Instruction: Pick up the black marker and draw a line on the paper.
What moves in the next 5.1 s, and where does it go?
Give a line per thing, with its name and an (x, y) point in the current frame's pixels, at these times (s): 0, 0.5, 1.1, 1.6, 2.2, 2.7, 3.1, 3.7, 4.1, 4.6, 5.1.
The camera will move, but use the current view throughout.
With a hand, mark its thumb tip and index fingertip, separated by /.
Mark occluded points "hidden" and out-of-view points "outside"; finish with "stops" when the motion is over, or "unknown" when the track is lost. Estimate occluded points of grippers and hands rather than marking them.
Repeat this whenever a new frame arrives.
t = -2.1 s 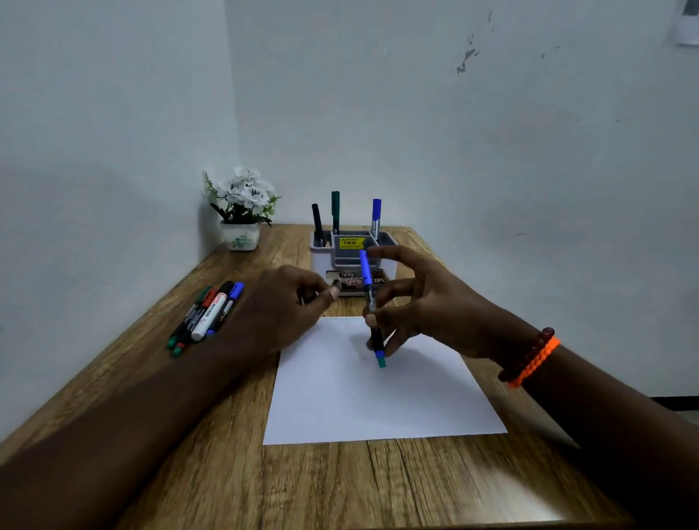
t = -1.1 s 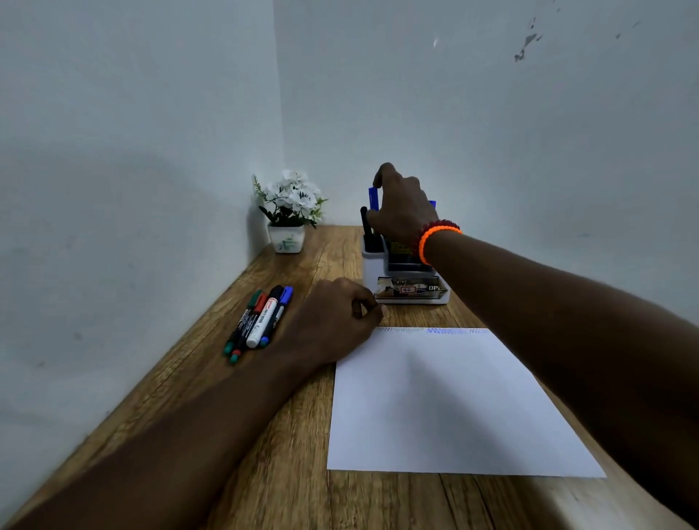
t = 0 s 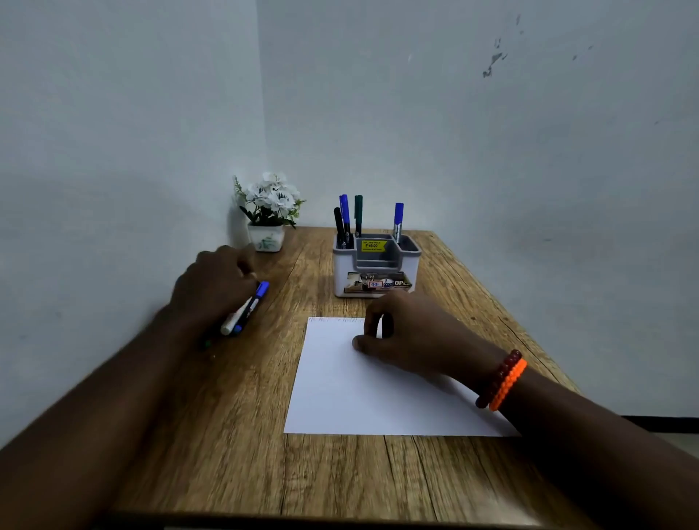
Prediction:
black marker with blue cap: (250, 308) (253, 308) (302, 287) (384, 296) (380, 300) (376, 302) (371, 257) (346, 282) stops
blue marker cap: (262, 290) (265, 289) (310, 257) (363, 255) (351, 275) (286, 281) (282, 289) stops
left hand: (257, 278)/(256, 272) (264, 296)/(257, 293) (311, 268)/(301, 276) (356, 279)/(365, 283) (349, 263)/(353, 271) (311, 288)/(307, 291) (316, 312)/(301, 303) stops
right hand: (353, 339)/(367, 335) (353, 340)/(368, 337) (354, 299)/(367, 311) (373, 269)/(357, 277) (364, 280)/(349, 287) (374, 277)/(351, 273) (345, 249)/(342, 269) (325, 300)/(325, 314) (318, 303)/(321, 316) stops

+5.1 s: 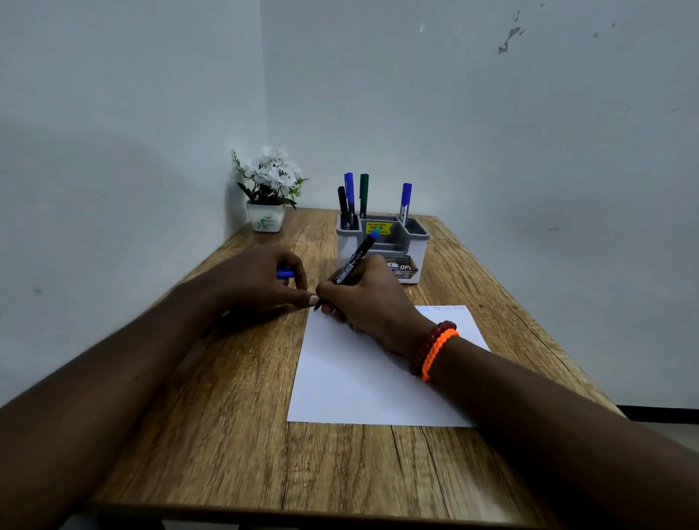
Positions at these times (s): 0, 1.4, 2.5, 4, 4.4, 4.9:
black marker with blue cap: (348, 268) (353, 269) (357, 269) (368, 274) stops
right hand: (321, 287)/(326, 300) (318, 288)/(330, 293) (319, 286)/(339, 291) (329, 291)/(339, 300) (330, 290)/(340, 300) (332, 286)/(346, 297)

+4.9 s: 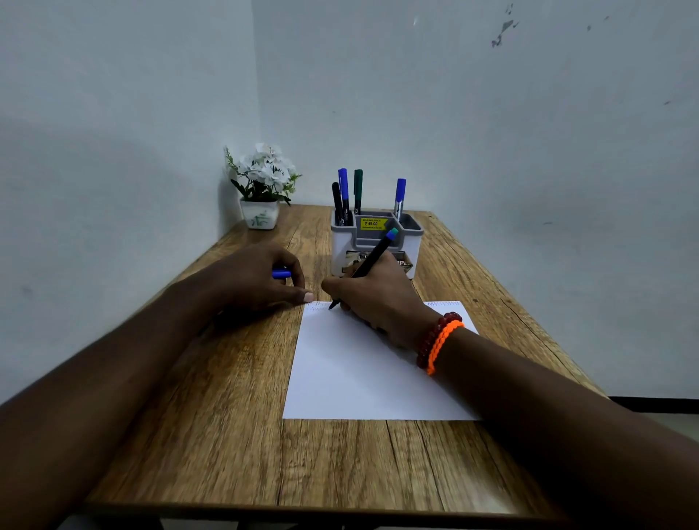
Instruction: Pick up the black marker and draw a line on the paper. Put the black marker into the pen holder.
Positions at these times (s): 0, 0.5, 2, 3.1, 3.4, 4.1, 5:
black marker with blue cap: (365, 267) (371, 266) (373, 267) (380, 257) (421, 235) (423, 233) (394, 243)
blue marker cap: (282, 273) (281, 273) (282, 273) (286, 273) (292, 252) (337, 246) (349, 251)
left hand: (315, 296)/(303, 288) (314, 296)/(302, 288) (315, 297)/(304, 288) (314, 297)/(305, 288) (293, 232)/(316, 238) (326, 263)/(325, 243) (331, 264)/(333, 245)
right hand: (327, 282)/(341, 293) (338, 280)/(343, 296) (334, 287)/(349, 283) (342, 279)/(356, 279) (377, 242)/(378, 251) (393, 233)/(387, 237) (359, 246)/(356, 246)

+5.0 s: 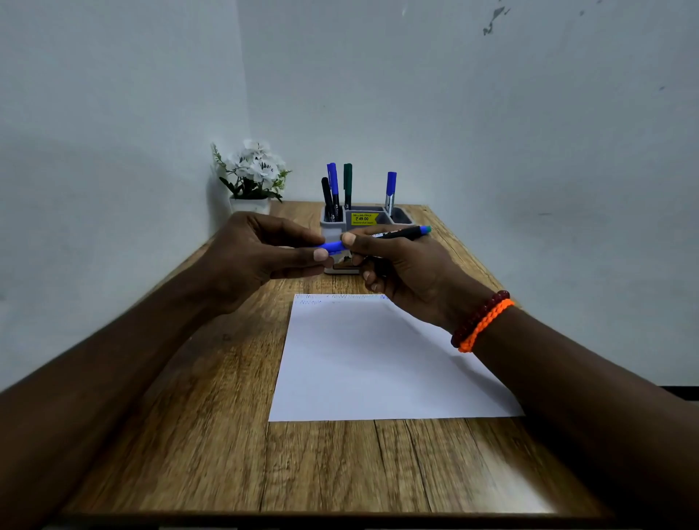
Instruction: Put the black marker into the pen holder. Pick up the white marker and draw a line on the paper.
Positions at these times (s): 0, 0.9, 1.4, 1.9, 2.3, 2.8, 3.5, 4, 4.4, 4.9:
black marker with blue cap: (378, 238) (339, 280) (376, 168) (357, 180) (354, 194) stops
blue marker cap: (332, 248) (329, 243) (387, 131) (358, 159) (354, 187) stops
white marker: hidden hidden (221, 284) (221, 284) (221, 284) (221, 284) (224, 292) (281, 255) (352, 264) (369, 263)
black marker cap: hidden hidden (233, 262) (233, 262) (233, 262) (233, 262) (245, 263) (279, 208) (318, 244) (329, 248)
left hand: (318, 262)/(320, 242) (310, 237)/(316, 249) (318, 271)/(318, 269) (314, 270)/(316, 269) (312, 271)/(313, 269) (230, 255)/(224, 249) (258, 272)/(232, 262) (281, 218)/(279, 238) (335, 248)/(333, 249) (338, 243)/(346, 255)
right hand: (346, 242)/(344, 242) (346, 294)/(331, 241) (382, 156)/(397, 128) (362, 181)/(366, 154) (363, 198)/(361, 168) (339, 299)/(350, 296) (339, 319)/(346, 315) (348, 269)/(364, 283) (334, 265)/(343, 250) (340, 254)/(346, 282)

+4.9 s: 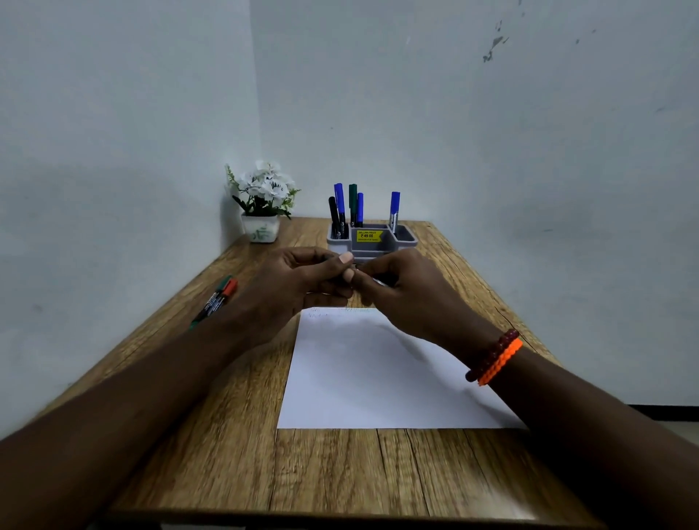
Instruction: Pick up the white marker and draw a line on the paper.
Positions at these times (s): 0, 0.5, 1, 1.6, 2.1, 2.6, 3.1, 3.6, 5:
white marker: (374, 279) (381, 277) (385, 289) (390, 271) (386, 279) (385, 279) (387, 280) (391, 279) (400, 279)
black marker cap: (335, 264) (346, 269) (295, 277) (298, 290) stops
left hand: (344, 259)/(351, 271) (345, 263)/(352, 270) (314, 284)/(315, 292) (335, 310)/(322, 298) stops
right hand: (346, 270)/(352, 296) (357, 268)/(370, 298) (383, 263)/(363, 261) (367, 285)/(365, 296) (359, 292)/(363, 300) (360, 295)/(367, 303) (362, 294)/(366, 298) (363, 292)/(368, 298) (369, 288)/(376, 282)

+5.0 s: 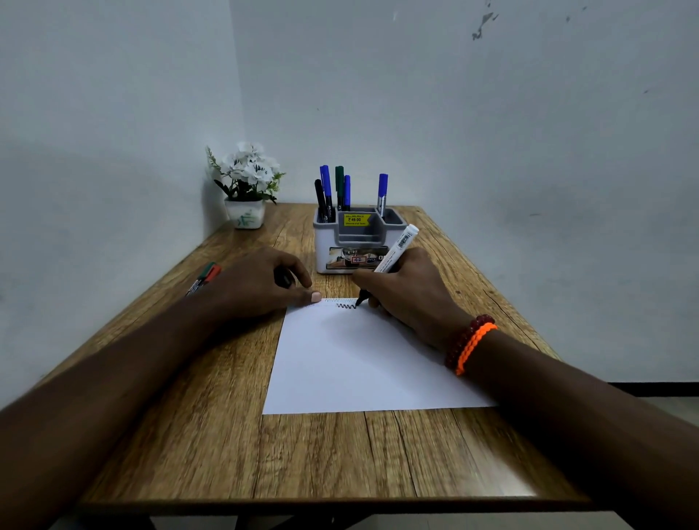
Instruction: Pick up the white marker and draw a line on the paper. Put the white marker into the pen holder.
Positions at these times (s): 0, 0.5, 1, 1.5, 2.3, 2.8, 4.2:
white marker: (388, 262) (393, 262) (395, 260) (399, 260) (402, 259) (404, 258) (427, 236)
black marker cap: (284, 278) (284, 277) (284, 278) (284, 277) (283, 277) (284, 278) (286, 260)
left hand: (322, 295)/(310, 286) (321, 295)/(310, 286) (323, 295)/(310, 287) (323, 295)/(310, 286) (321, 295)/(310, 286) (322, 295)/(310, 287) (303, 266)/(318, 264)
right hand: (357, 272)/(363, 266) (361, 272)/(368, 274) (364, 270)/(371, 275) (367, 269)/(375, 274) (370, 267)/(379, 273) (374, 269)/(384, 279) (396, 245)/(400, 253)

